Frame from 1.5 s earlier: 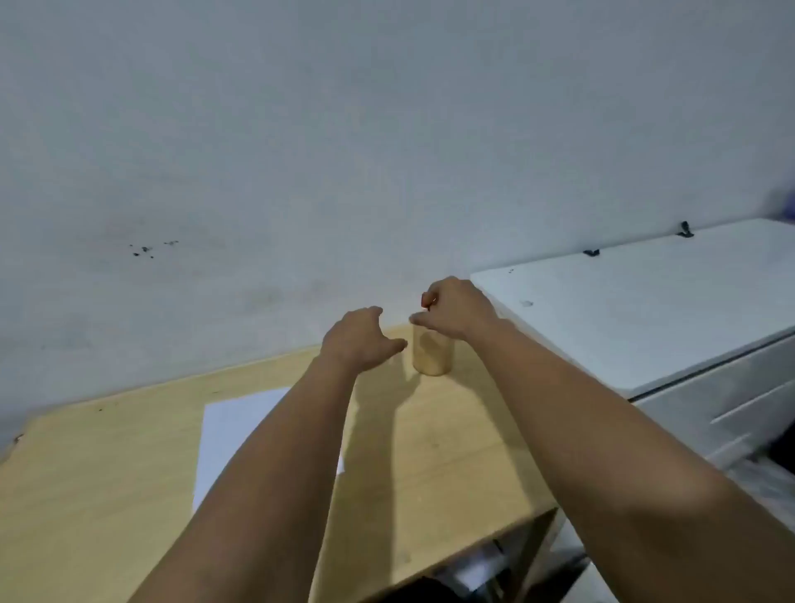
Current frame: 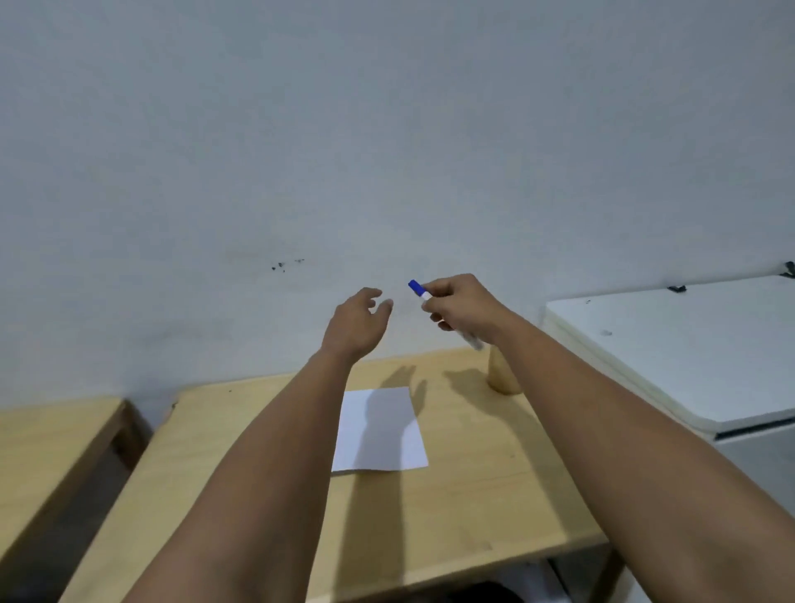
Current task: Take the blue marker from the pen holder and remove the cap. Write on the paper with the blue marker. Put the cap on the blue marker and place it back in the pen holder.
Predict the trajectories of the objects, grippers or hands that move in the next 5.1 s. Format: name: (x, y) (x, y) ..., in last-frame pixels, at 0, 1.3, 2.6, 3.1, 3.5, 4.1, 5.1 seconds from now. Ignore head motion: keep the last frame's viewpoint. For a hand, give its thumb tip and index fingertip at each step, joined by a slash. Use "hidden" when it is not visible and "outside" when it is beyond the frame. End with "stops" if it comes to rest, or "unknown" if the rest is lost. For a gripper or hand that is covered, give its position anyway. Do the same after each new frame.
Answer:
blue marker with white barrel: (447, 316) (362, 369) (342, 386) (342, 390) (340, 389) (363, 350) (357, 350)
blue marker cap: (416, 287) hidden (266, 418) (266, 418) (266, 418) (266, 418) (317, 344)
left hand: (391, 299)/(381, 294) (282, 408)/(259, 419) (330, 457)/(325, 428) (329, 455)/(310, 418) (329, 455)/(310, 417) (326, 446)/(308, 421) (311, 335)/(317, 339)
right hand: (424, 306)/(416, 302) (347, 364)/(346, 361) (325, 384)/(328, 397) (322, 387)/(328, 403) (321, 393)/(329, 406) (361, 338)/(349, 346) (366, 355)/(367, 350)

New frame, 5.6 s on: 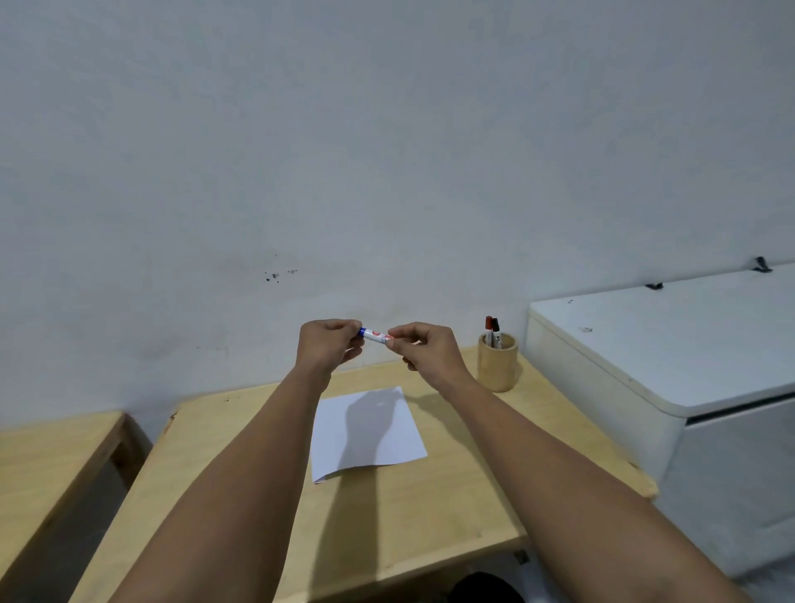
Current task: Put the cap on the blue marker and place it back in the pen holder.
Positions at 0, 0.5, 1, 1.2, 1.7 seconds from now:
blue marker with white barrel: (386, 339) (500, 302) (500, 315) (498, 335) hidden
blue marker cap: (360, 332) (495, 267) (498, 287) (497, 309) hidden
left hand: (356, 328)/(362, 333) (461, 322)/(449, 310) (508, 365)/(484, 339) stops
right hand: (391, 344)/(390, 336) (501, 301)/(496, 292) (493, 319)/(500, 307) (489, 319)/(496, 318) (483, 324)/(484, 325)

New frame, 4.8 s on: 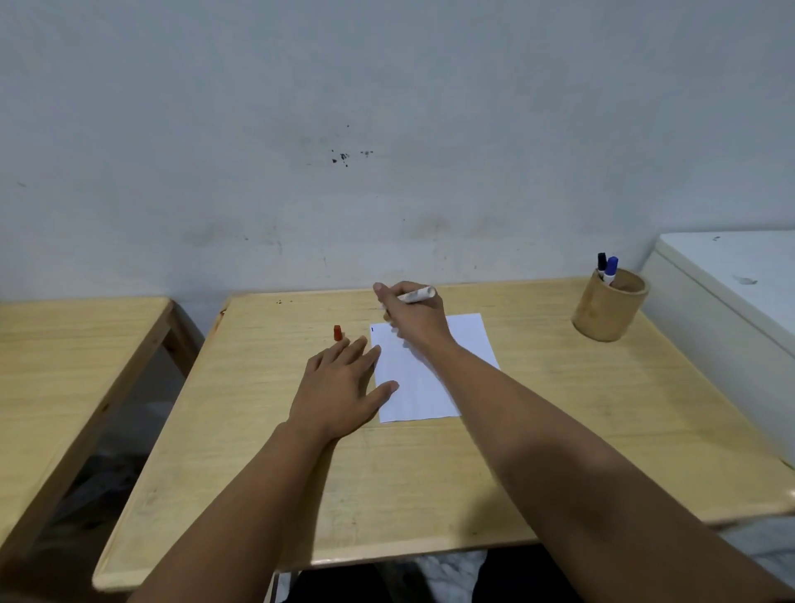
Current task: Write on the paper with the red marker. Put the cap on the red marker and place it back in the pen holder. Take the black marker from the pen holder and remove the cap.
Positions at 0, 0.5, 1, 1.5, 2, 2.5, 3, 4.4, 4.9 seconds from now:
red marker with white barrel: (412, 297) (410, 318) (409, 315) (443, 270) (435, 284) (458, 267) (566, 251) (607, 285) (607, 285)
red marker cap: (338, 332) (338, 332) (338, 332) (338, 332) (350, 312) (430, 255) (553, 232) (607, 271) (607, 271)
black marker with white barrel: (600, 274) (600, 274) (600, 274) (600, 274) (600, 274) hidden hidden (632, 238) (601, 233)
black marker cap: (601, 261) (601, 261) (601, 261) (601, 261) (601, 261) (601, 261) hidden (649, 205) (578, 180)
left hand: (391, 380)/(376, 343) (387, 386)/(366, 345) (387, 386)/(366, 346) (377, 357)/(357, 339) (343, 308)/(349, 310) (426, 249)/(432, 256) (557, 221)/(557, 226) (638, 318)/(599, 276) (527, 242)/(517, 236)
right hand: (382, 287)/(382, 307) (387, 314)/(390, 331) (383, 316)/(387, 331) (451, 253)/(429, 261) (454, 296)/(451, 288) (477, 276)/(473, 269) (576, 268)/(572, 252) (640, 213)/(642, 223) (582, 193)/(567, 200)

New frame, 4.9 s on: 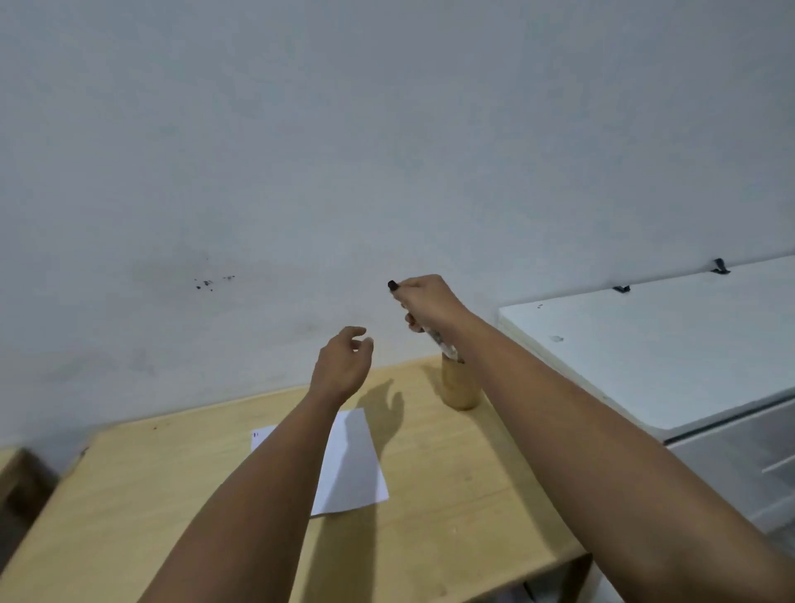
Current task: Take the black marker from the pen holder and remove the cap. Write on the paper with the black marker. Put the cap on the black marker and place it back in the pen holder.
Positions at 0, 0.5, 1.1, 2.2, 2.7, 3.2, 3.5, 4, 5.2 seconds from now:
black marker with white barrel: (424, 322) (278, 404) (310, 379) (296, 417) (290, 420) (308, 388) (315, 368) (305, 383) (463, 331)
black marker cap: (393, 286) (241, 397) hidden (211, 447) (211, 447) (211, 447) (211, 447) (248, 392) (453, 296)
left hand: (368, 338)/(366, 332) (236, 373)/(247, 411) (220, 445)/(203, 450) (264, 495)/(243, 461) (263, 494)/(237, 459) (265, 496)/(239, 465) (233, 445)/(219, 429) (242, 389)/(249, 386) (439, 340)/(422, 314)
right hand: (399, 295)/(391, 300) (256, 408)/(262, 411) (302, 362)/(291, 356) (270, 415)/(270, 432) (263, 420)/(266, 436) (275, 379)/(285, 391) (322, 358)/(309, 362) (321, 388)/(320, 382) (460, 325)/(459, 322)

